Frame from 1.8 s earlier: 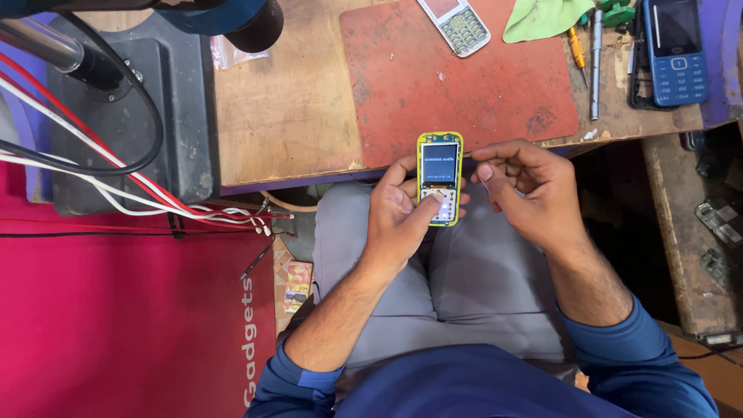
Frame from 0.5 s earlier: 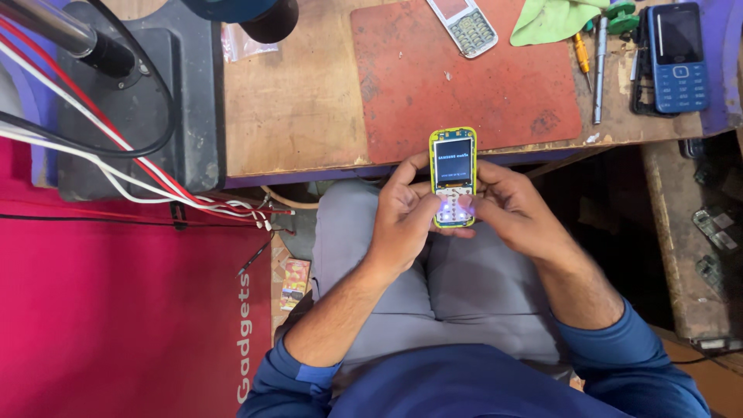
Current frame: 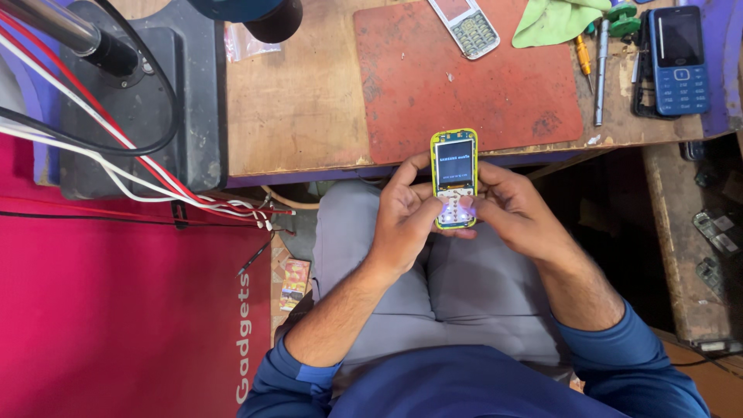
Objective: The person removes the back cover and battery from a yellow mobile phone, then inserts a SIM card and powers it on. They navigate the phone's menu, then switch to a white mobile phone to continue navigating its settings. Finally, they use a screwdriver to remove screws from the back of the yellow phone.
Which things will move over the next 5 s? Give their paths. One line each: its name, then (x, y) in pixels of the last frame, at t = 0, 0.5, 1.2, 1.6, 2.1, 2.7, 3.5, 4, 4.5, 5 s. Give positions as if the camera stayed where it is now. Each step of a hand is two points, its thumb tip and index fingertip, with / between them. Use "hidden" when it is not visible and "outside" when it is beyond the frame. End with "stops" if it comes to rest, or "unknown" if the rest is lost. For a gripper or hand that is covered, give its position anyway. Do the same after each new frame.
yellow mobile phone: (454, 179) (446, 177) (438, 171) (439, 173) (439, 173) (425, 169) (440, 179) (448, 182) (455, 188) (457, 190)
left hand: (445, 195)/(444, 155) (435, 192)/(438, 151) (429, 188)/(428, 145) (428, 192)/(430, 148) (426, 193)/(429, 149) (412, 191)/(418, 149) (421, 191)/(436, 151) (429, 192)/(444, 159) (442, 198)/(452, 163) (444, 201)/(455, 165)
right hand: (464, 202)/(444, 175) (485, 180)/(475, 161) (513, 158)/(516, 153) (510, 158)/(514, 152) (508, 158)/(514, 153) (452, 83)/(463, 80) (494, 116)/(500, 108) (500, 120)/(503, 119) (467, 141)/(469, 136) (467, 147)/(466, 139)

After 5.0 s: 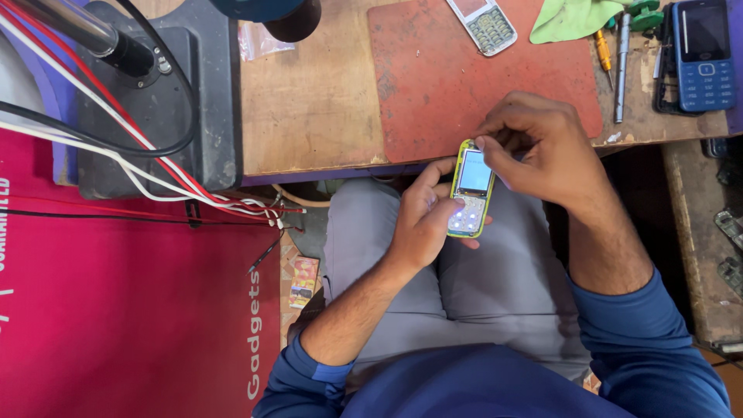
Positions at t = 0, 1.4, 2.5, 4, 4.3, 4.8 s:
yellow mobile phone: (471, 189) (464, 181) (453, 174) (464, 182) (469, 186) (476, 189)
white phone front cover: (483, 19) (483, 19) (532, 102) (484, 185) stops
left hand: (458, 201)/(469, 164) (449, 181)/(461, 156) (439, 171)/(452, 154) (437, 175)/(468, 157) (438, 174)/(477, 157) (438, 171)/(488, 171)
right hand: (483, 146)/(481, 138) (500, 56)/(531, 34) (578, 109)/(576, 105) (469, 249)/(486, 146) (471, 244)/(485, 147) (472, 250)/(484, 154)

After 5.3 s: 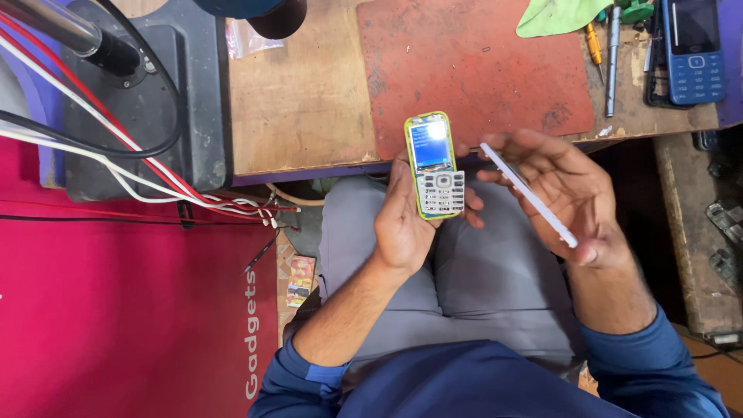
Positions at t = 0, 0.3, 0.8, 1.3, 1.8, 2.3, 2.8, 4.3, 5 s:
yellow mobile phone: (433, 165) (435, 166) (441, 169) (447, 174) (470, 189) (469, 188) (469, 190) (465, 236) (506, 214)
white phone front cover: (528, 195) (511, 199) (512, 203) (496, 203) (470, 189) (469, 188) (469, 190) (465, 234) (507, 207)
left hand: (398, 167)/(434, 147) (397, 168)/(437, 151) (412, 168)/(442, 151) (417, 167)/(444, 148) (428, 172)/(478, 156) (434, 178)/(476, 157) (433, 175)/(475, 157) (460, 205)/(487, 204) (466, 220)/(488, 196)
right hand: (584, 254)/(522, 132) (557, 258)/(506, 139) (554, 260)/(505, 142) (489, 272)/(507, 143) (462, 254)/(471, 151) (459, 249)/(470, 153) (459, 253)/(473, 155) (490, 229)/(485, 219) (533, 208)/(534, 188)

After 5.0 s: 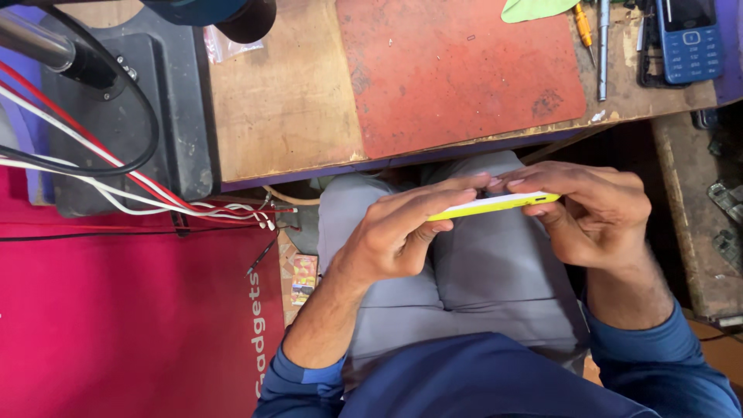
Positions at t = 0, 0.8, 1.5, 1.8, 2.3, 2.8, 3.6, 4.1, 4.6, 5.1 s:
yellow mobile phone: (492, 207) (477, 161) (472, 176) (471, 175) (475, 174) (473, 174) (462, 181) (468, 177) (465, 179) (471, 180)
white phone front cover: (492, 200) (477, 161) (472, 176) (471, 175) (475, 174) (473, 174) (462, 181) (468, 177) (465, 179) (471, 180)
left hand: (452, 214)/(472, 189) (456, 191)/(468, 167) (454, 199)/(477, 186) (453, 195)/(477, 187) (458, 206)/(480, 183) (457, 202)/(477, 187) (460, 202)/(472, 193) (451, 201)/(473, 186) (450, 200)/(473, 188) (457, 203)/(477, 189)
right hand: (521, 198)/(520, 178) (483, 187)/(468, 156) (488, 205)/(465, 172) (483, 203)/(462, 176) (490, 200)/(469, 168) (485, 201)/(464, 165) (473, 208)/(453, 176) (475, 207)/(460, 174) (473, 211)/(458, 178) (472, 206)/(461, 182)

